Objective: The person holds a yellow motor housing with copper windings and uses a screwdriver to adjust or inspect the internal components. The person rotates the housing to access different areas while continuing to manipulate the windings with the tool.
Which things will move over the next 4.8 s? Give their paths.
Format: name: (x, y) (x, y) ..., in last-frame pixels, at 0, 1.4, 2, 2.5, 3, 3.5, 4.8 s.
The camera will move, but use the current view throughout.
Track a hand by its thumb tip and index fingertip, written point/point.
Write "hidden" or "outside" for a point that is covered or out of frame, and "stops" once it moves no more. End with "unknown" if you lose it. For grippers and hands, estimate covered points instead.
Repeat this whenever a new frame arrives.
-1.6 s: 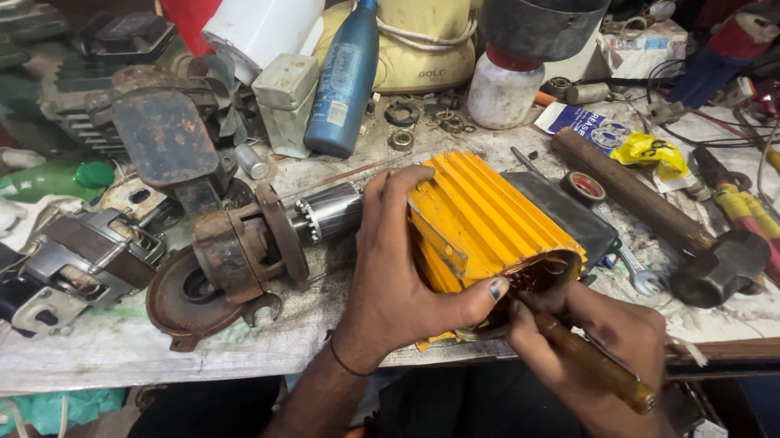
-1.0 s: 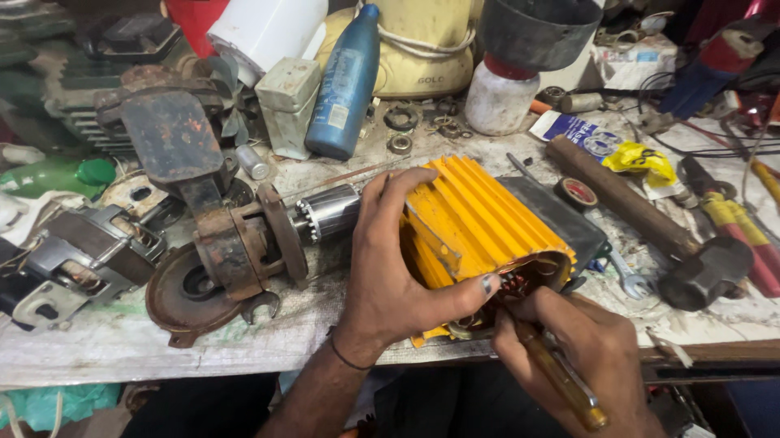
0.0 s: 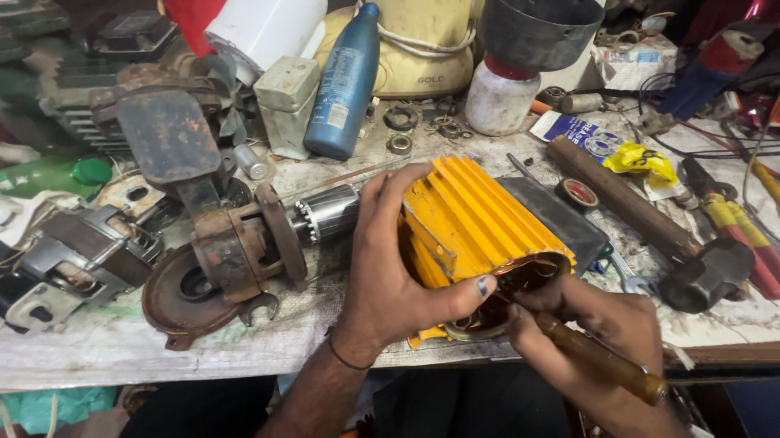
yellow finned motor housing with copper windings: (484, 240) (490, 240) (492, 242) (498, 246) (486, 242) (489, 243) (484, 248)
amber-handled screwdriver: (587, 349) (582, 356) (579, 355) (584, 358) (584, 357) (571, 365) (562, 362)
left hand: (477, 280)/(424, 169) (485, 282)/(426, 173) (489, 285)/(431, 173) (492, 292)/(433, 172) (479, 282)/(422, 168) (484, 290)/(424, 171) (486, 298)/(425, 177)
right hand: (516, 319)/(527, 304) (518, 325)/(533, 322) (515, 325)/(532, 323) (521, 329)/(535, 326) (522, 314)/(539, 303) (514, 323)/(532, 313) (501, 324)/(525, 313)

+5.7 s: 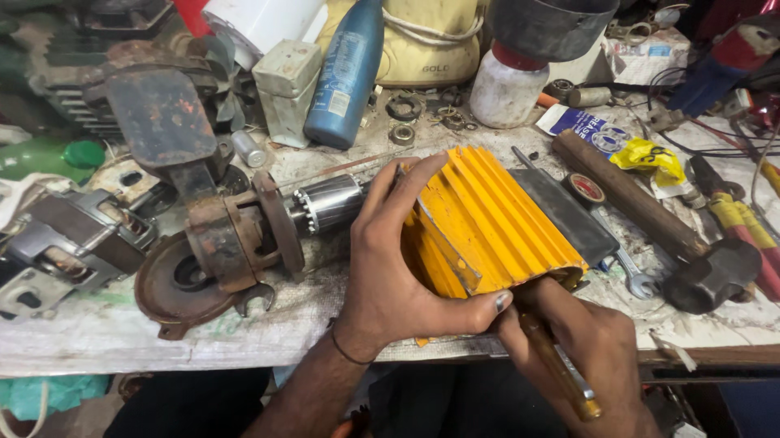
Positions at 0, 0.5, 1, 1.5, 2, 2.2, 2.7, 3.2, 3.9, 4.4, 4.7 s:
amber-handled screwdriver: (551, 356) (568, 365) (566, 368) (576, 360) (574, 362) (573, 361) (569, 362) (566, 365) (561, 362) (567, 367) (584, 368)
left hand: (488, 288)/(436, 166) (493, 290)/(443, 165) (485, 276)/(435, 157) (481, 275)/(431, 158) (484, 275)/(432, 157) (484, 276)/(432, 158) (488, 282)/(438, 160) (482, 278)/(422, 151) (489, 291)/(431, 160) (482, 280)/(421, 148) (482, 283)/(421, 150)
right hand: (503, 313)/(522, 303) (504, 319)/(524, 305) (513, 320)/(524, 291) (511, 312)/(524, 291) (511, 310)/(525, 291) (511, 308)/(523, 288) (511, 316)/(537, 313) (509, 309)/(525, 285) (510, 324)/(529, 310) (507, 316)/(520, 288) (519, 315)/(532, 294)

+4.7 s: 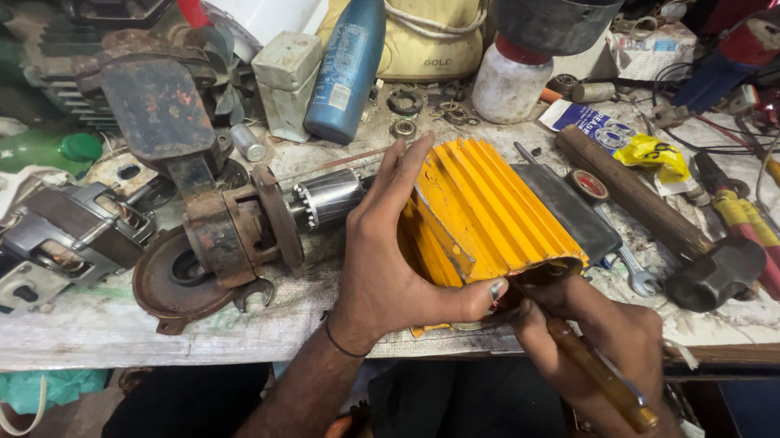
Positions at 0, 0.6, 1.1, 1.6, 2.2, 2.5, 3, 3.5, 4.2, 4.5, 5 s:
yellow finned motor housing with copper windings: (490, 224) (489, 225) (480, 224) (488, 223) (491, 226) (492, 228) (497, 235) (502, 258) (538, 256) (540, 257) (534, 254)
amber-handled screwdriver: (587, 363) (586, 361) (613, 367) (616, 364) (570, 357) (593, 370) (675, 318) (645, 330) (681, 437) (595, 387) (590, 380)
left hand: (485, 276)/(424, 140) (485, 274)/(425, 144) (470, 254)/(401, 130) (484, 251)/(413, 128) (484, 260)/(415, 139) (484, 262)/(416, 138) (486, 273)/(423, 142) (561, 263)/(458, 88) (632, 297)/(557, 141) (653, 284)/(563, 156) (636, 246)/(550, 158)
right hand: (521, 309)/(535, 288) (523, 303)/(534, 284) (552, 321)/(563, 306) (549, 316)/(571, 295) (515, 304)/(543, 292) (526, 302)/(546, 298) (608, 256)/(622, 242) (576, 302)/(577, 284) (603, 371)/(615, 355) (531, 355)/(543, 333) (523, 331)/(542, 323)

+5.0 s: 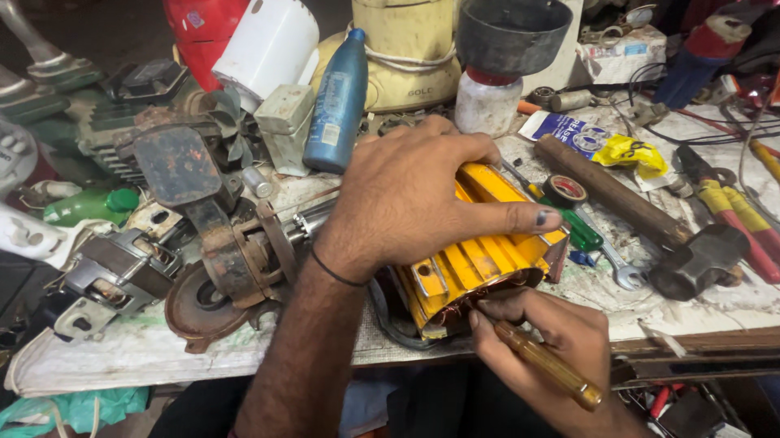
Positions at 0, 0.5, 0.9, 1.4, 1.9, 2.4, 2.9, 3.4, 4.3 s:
yellow finned motor housing with copper windings: (473, 249) (474, 250) (468, 247) (438, 216) (433, 210) (430, 209) (438, 220) (456, 243) (464, 257)
amber-handled screwdriver: (533, 354) (530, 359) (534, 359) (554, 322) (522, 262) (513, 269) (500, 308) (508, 349) (480, 387)
left hand: (539, 233)/(485, 168) (548, 238)/(486, 176) (536, 228)/(478, 175) (498, 154)/(456, 156) (479, 131)/(447, 140) (477, 129)/(444, 140) (490, 156)/(455, 154) (522, 216)/(472, 171) (540, 249)/(487, 182)
right hand: (476, 317)/(491, 309) (475, 327)/(501, 330) (481, 320)/(498, 308) (499, 303)/(512, 285) (477, 264)/(485, 240) (473, 275)/(478, 249) (467, 307)/(465, 275) (472, 327)/(474, 309) (458, 343)/(465, 326)

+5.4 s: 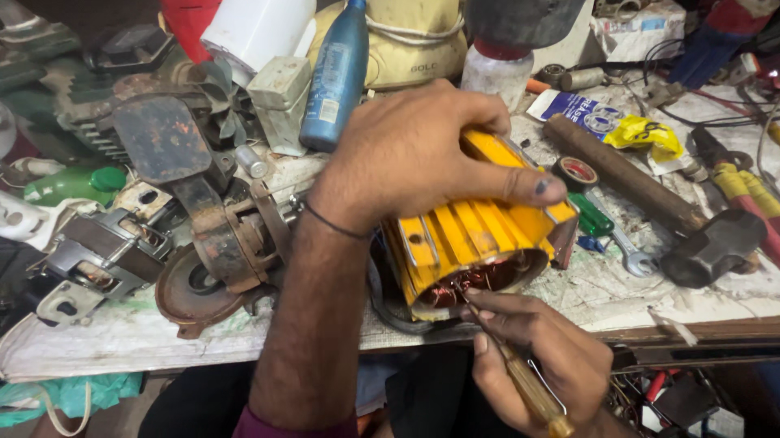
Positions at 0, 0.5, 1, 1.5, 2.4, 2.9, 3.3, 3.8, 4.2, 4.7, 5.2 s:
yellow finned motor housing with copper windings: (470, 226) (457, 209) (456, 212) (457, 218) (462, 245) (462, 239) (460, 229) (444, 207) stops
amber-handled screwdriver: (518, 369) (518, 331) (505, 346) (509, 342) (468, 384) (483, 379) (522, 367) (503, 331) (494, 329) (499, 316) (505, 316)
left hand: (543, 201)/(487, 149) (521, 150)/(474, 121) (519, 162)/(468, 131) (525, 177)/(469, 139) (550, 239)/(494, 163) (547, 233)/(491, 157) (535, 205)/(481, 154) (507, 147)/(467, 124) (508, 150)/(468, 119) (505, 156)/(467, 117) (504, 157)/(466, 112)
right hand: (484, 332)/(492, 318) (475, 305)/(486, 288) (464, 309)/(475, 294) (465, 311)/(474, 294) (440, 335)/(455, 328) (453, 336)/(469, 324) (486, 337)/(505, 323) (464, 309)/(482, 293) (449, 303)/(461, 282) (455, 296)/(463, 280) (457, 295)/(463, 281)

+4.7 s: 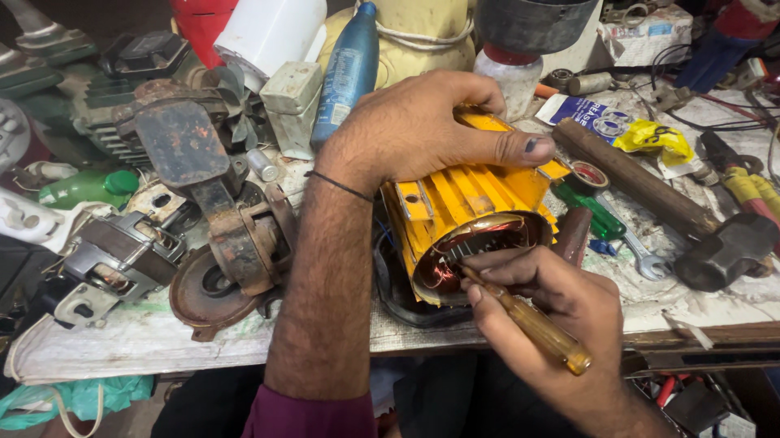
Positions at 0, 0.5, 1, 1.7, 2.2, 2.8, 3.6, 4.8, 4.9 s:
yellow finned motor housing with copper windings: (469, 212) (470, 213) (478, 236) (482, 251) (476, 243) (475, 244) (454, 196) stops
amber-handled screwdriver: (528, 319) (533, 319) (517, 365) (481, 385) (499, 399) (544, 378) (577, 371) (463, 341) (452, 339)
left hand: (537, 160)/(490, 122) (535, 161)/(489, 116) (555, 223)/(501, 157) (570, 248)/(511, 171) (559, 242)/(507, 168) (554, 240)/(508, 168) (509, 117)/(472, 121) (503, 110)/(472, 122) (502, 110)/(470, 123)
right hand: (482, 298)/(490, 282) (484, 297)/(489, 284) (472, 331)/(480, 314) (448, 336)/(467, 333) (464, 345)/(487, 345) (495, 337)/(514, 329) (553, 350)/(569, 335) (487, 361)/(471, 310) (478, 357)/(460, 306)

